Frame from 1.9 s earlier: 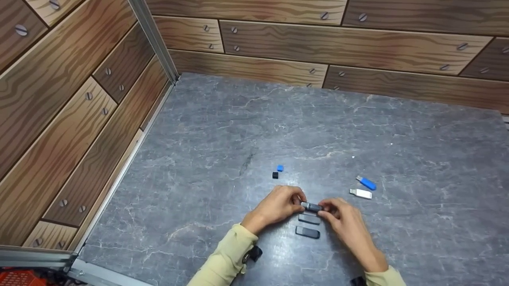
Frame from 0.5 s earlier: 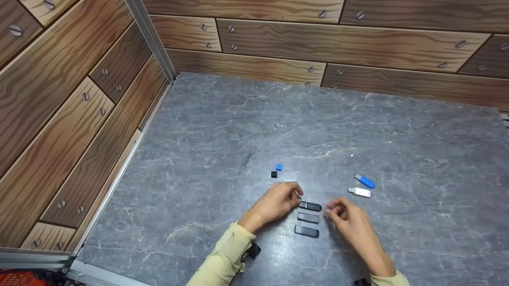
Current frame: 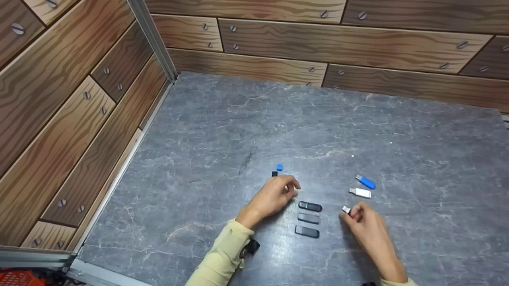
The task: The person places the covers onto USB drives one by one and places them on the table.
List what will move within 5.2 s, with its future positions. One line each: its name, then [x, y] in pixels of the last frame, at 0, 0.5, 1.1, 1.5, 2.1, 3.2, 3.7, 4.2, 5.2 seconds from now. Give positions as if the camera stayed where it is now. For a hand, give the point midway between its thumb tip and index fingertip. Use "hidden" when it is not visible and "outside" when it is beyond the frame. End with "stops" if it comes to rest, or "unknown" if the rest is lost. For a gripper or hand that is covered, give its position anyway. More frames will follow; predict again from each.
black USB drive: [350, 212] [354, 213] [353, 214] [351, 213] [346, 210] [342, 209] [338, 209] [336, 210] [332, 212]
black USB cap: [274, 173] [274, 173] [274, 173] [274, 174] [274, 174] [290, 175] [311, 197] [318, 205] [321, 208]
left hand: [304, 193] [298, 188] [279, 173] [279, 175] [282, 177] [298, 181] [316, 201] [322, 209] [325, 213]
right hand: [352, 218] [362, 221] [362, 220] [360, 219] [356, 216] [350, 213] [347, 213] [344, 214] [340, 216]

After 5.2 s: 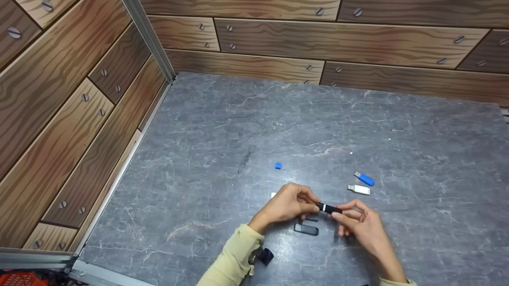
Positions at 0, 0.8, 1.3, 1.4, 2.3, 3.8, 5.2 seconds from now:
black USB drive: [331, 209] [328, 209] [321, 203] [319, 200] [312, 192] stops
black USB cap: [320, 206] [318, 206] [312, 201] [310, 198] [304, 191] stops
left hand: [324, 210] [324, 210] [318, 204] [316, 202] [309, 193] [286, 188] [286, 197]
right hand: [339, 214] [337, 212] [331, 207] [331, 205] [325, 198] [338, 197] [367, 193]

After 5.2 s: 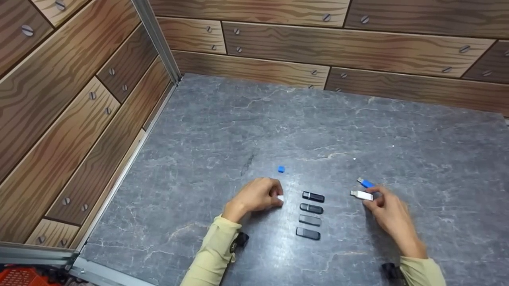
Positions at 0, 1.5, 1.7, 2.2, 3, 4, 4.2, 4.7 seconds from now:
white USB drive: [363, 195] [350, 197] [348, 198] [344, 203] [337, 206] [334, 208] [333, 207] [331, 201]
white USB cap: [280, 198] [298, 192] [301, 194] [309, 196] [320, 202] [325, 205] [325, 205] [322, 198]
left hand: [289, 201] [304, 196] [307, 197] [314, 198] [324, 204] [331, 207] [330, 206] [328, 200]
right hand: [370, 199] [358, 201] [356, 203] [351, 205] [345, 208] [344, 211] [342, 211] [340, 204]

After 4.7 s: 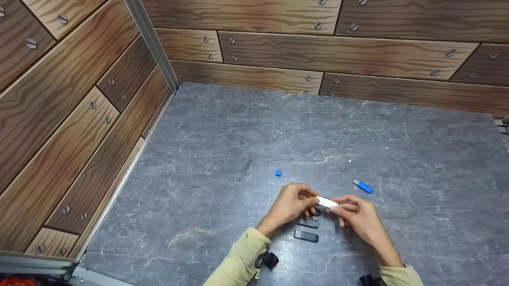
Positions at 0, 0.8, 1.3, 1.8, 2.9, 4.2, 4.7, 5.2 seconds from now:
white USB drive: [328, 203] [319, 188] [315, 188] stops
white USB cap: [319, 200] [311, 187] [307, 186] stops
left hand: [325, 202] [317, 190] [313, 189] [312, 191] [301, 180] [285, 178] [285, 179] [289, 177]
right hand: [336, 205] [331, 194] [326, 193] [324, 195] [346, 186] [374, 191] stops

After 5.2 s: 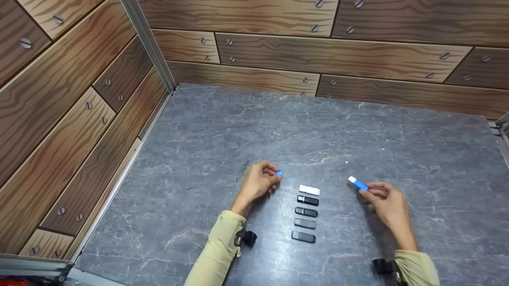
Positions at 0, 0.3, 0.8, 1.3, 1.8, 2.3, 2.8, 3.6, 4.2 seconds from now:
blue USB drive: [359, 184] [352, 185] [339, 190] [329, 196] [324, 198] stops
blue USB cap: [279, 172] [284, 175] [296, 184] [306, 192] [310, 196] stops
left hand: [286, 178] [291, 180] [302, 186] [311, 194] [316, 198] stops
right hand: [368, 190] [361, 191] [350, 196] [341, 201] [336, 203] [333, 204] stops

